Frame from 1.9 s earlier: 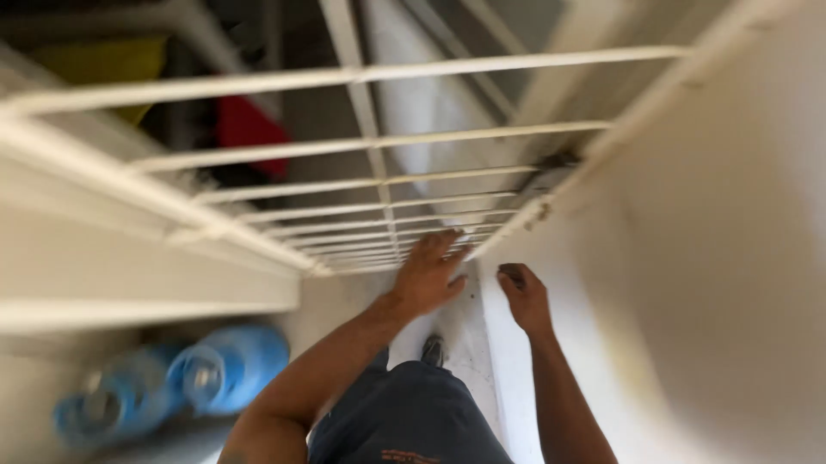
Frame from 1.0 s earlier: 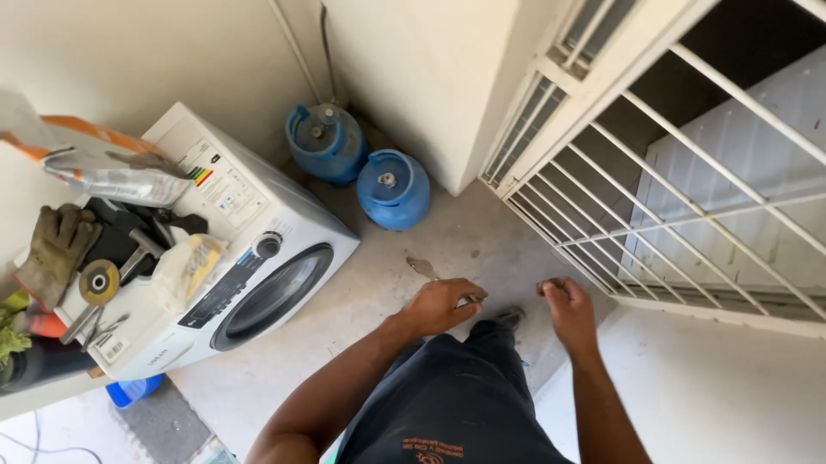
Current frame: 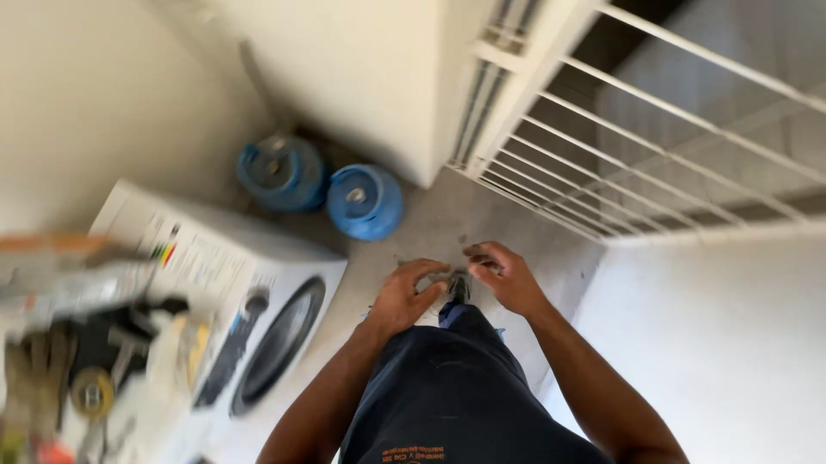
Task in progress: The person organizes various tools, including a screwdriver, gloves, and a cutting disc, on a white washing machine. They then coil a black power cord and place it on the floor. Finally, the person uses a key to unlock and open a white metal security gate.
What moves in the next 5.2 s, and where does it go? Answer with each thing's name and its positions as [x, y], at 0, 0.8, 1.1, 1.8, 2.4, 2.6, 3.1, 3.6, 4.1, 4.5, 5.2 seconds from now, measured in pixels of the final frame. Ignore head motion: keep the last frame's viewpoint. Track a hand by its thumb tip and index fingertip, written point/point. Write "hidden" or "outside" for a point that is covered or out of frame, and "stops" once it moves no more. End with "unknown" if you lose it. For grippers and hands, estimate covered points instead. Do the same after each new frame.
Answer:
white metal security gate: [658, 157] [658, 157] [658, 157] [658, 157] [658, 157] [658, 157] [658, 157] [658, 157] [658, 157] [664, 125] [645, 100]
left hand: [444, 287]/[449, 272] [484, 376]/[493, 374] [517, 398]/[524, 400] [522, 401]/[525, 396] [478, 363]/[475, 362] [469, 355]/[461, 351] [517, 350]/[514, 348] [675, 351]/[675, 346] outside outside outside
right hand: [468, 269]/[467, 254] [472, 390]/[478, 382] [491, 405]/[494, 399] [522, 389]/[523, 384] [490, 363]/[488, 352] [479, 359]/[481, 350] [535, 358]/[527, 350] [691, 361]/[682, 352] outside outside outside

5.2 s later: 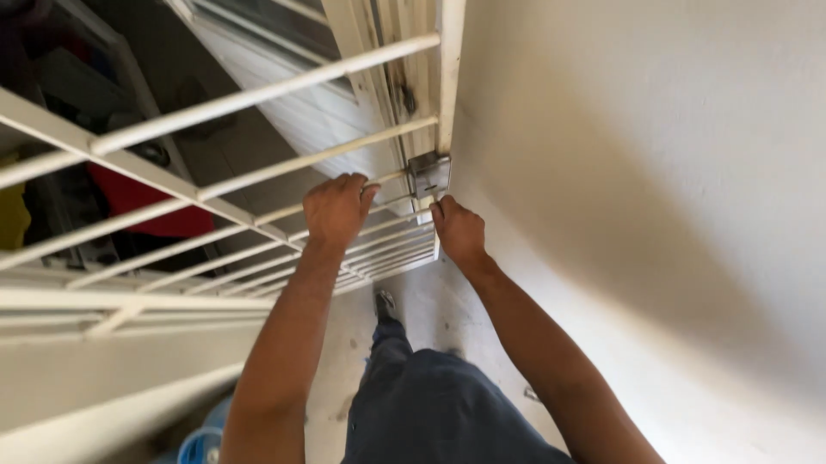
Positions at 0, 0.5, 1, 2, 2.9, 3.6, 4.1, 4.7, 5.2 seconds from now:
white metal security gate: [258, 224] [260, 236] [256, 300] [190, 420] stops
bunch of brass keys: [436, 202] [425, 318] stops
left hand: [376, 186]/[360, 187] [387, 216]/[373, 211] [444, 360]/[436, 361] [427, 321]/[425, 328] [392, 247]/[391, 249] [389, 218]/[394, 222] [353, 219]/[357, 225] [335, 208]/[341, 213] [354, 230]/[358, 236]
right hand: [433, 204]/[443, 212] [458, 223]/[467, 219] [466, 328]/[463, 297] [452, 339]/[435, 323] [463, 242]/[455, 238] [418, 208]/[410, 204] [374, 211]/[375, 211] [381, 219]/[381, 214] [378, 208]/[377, 205]

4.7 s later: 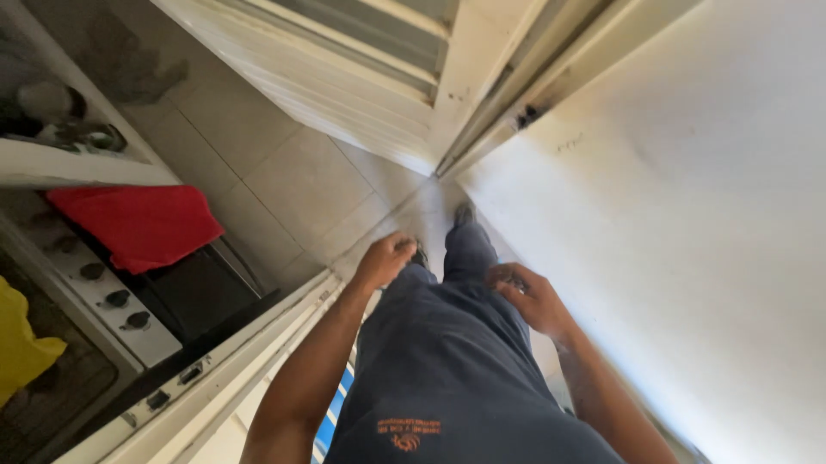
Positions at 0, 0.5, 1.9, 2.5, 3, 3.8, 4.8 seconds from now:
white metal security gate: [258, 412] [258, 412] outside outside outside [373, 332] [394, 350]
bunch of brass keys: [495, 319] [495, 319] [495, 319] [495, 319] [495, 319] [539, 232] [521, 241]
left hand: [415, 245]/[414, 242] [441, 269]/[438, 265] outside outside [516, 440]/[503, 433] [512, 299]/[487, 291] [500, 282]/[476, 279]
right hand: [496, 281]/[490, 269] [497, 275]/[490, 265] outside outside outside [546, 284]/[559, 280] [538, 271]/[544, 266]

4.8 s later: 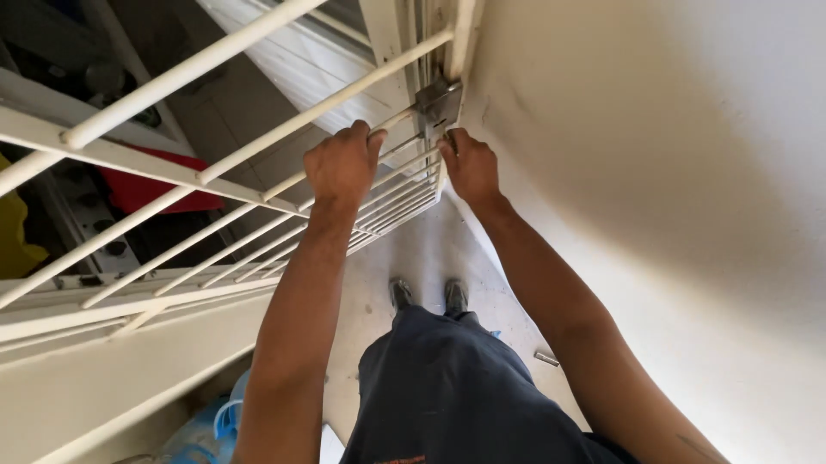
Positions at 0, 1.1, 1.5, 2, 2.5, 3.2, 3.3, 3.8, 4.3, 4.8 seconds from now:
white metal security gate: [294, 210] [252, 176] [256, 187] [261, 195] [262, 191] [287, 258] [288, 273] [299, 354] [343, 418] [322, 432]
bunch of brass keys: [447, 138] [433, 99] [445, 119] [452, 133] [447, 126] [489, 281] stops
left hand: [382, 131]/[364, 138] [365, 98]/[347, 112] [378, 119]/[358, 130] [388, 131]/[368, 144] [382, 119]/[361, 132] [426, 227]/[398, 232] [433, 249]/[403, 250] [443, 353]/[413, 346] [411, 375]/[384, 401] [402, 385]/[379, 404]
right hand: [441, 138]/[452, 137] [426, 104]/[436, 102] [438, 125]/[449, 125] [447, 141]/[456, 141] [442, 127]/[453, 129] [519, 245]/[519, 231] [539, 271]/[542, 251] [578, 424]/[567, 386] [646, 411]/[634, 395] [650, 420]/[634, 403]

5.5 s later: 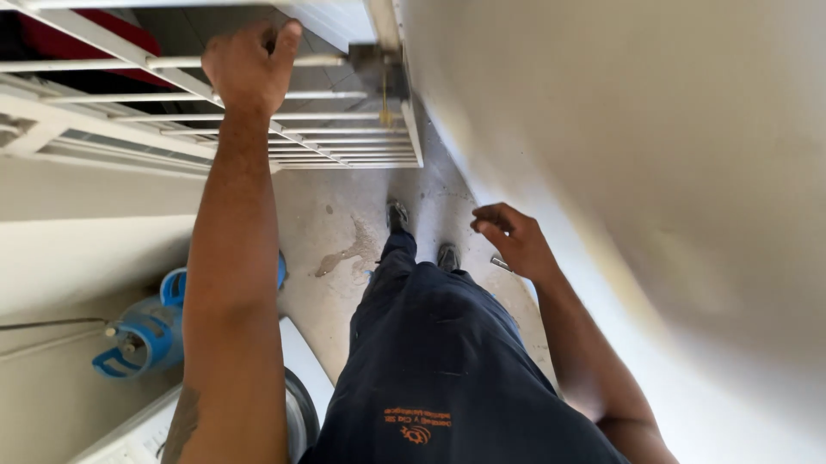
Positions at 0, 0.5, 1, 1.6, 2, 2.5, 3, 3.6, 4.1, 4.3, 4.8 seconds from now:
white metal security gate: [152, 63] [165, 29] outside outside outside outside outside outside outside outside outside
bunch of brass keys: [385, 113] [385, 113] [385, 113] [385, 113] [385, 113] [385, 113] [385, 113] [385, 113] outside outside outside
right hand: [481, 224]/[475, 215] [453, 215]/[450, 207] [450, 208]/[446, 201] [410, 111]/[413, 101] outside outside outside outside outside outside outside

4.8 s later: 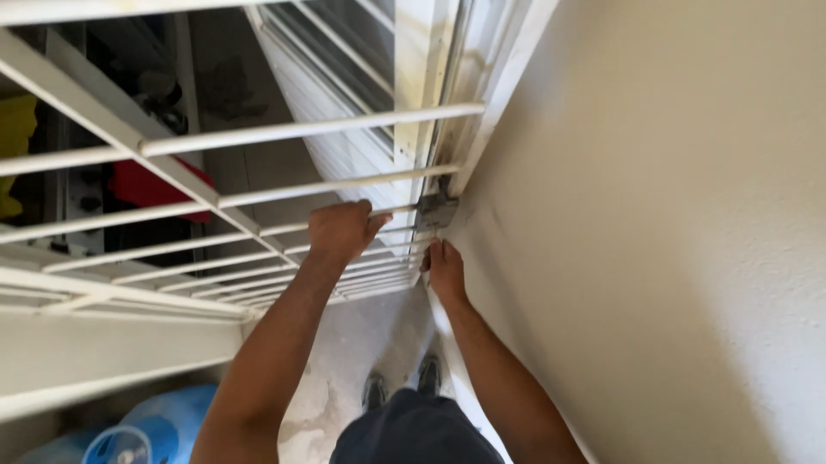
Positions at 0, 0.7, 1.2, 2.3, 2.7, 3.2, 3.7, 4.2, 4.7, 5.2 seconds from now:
right hand: [435, 241]/[426, 257] [434, 238]/[425, 254] [431, 238]/[422, 255] [427, 238]/[418, 253] [426, 235]/[416, 250] [427, 233]/[421, 249] [420, 239]/[433, 235] [423, 242]/[437, 233] [434, 230]/[419, 238] [429, 230]/[416, 240]

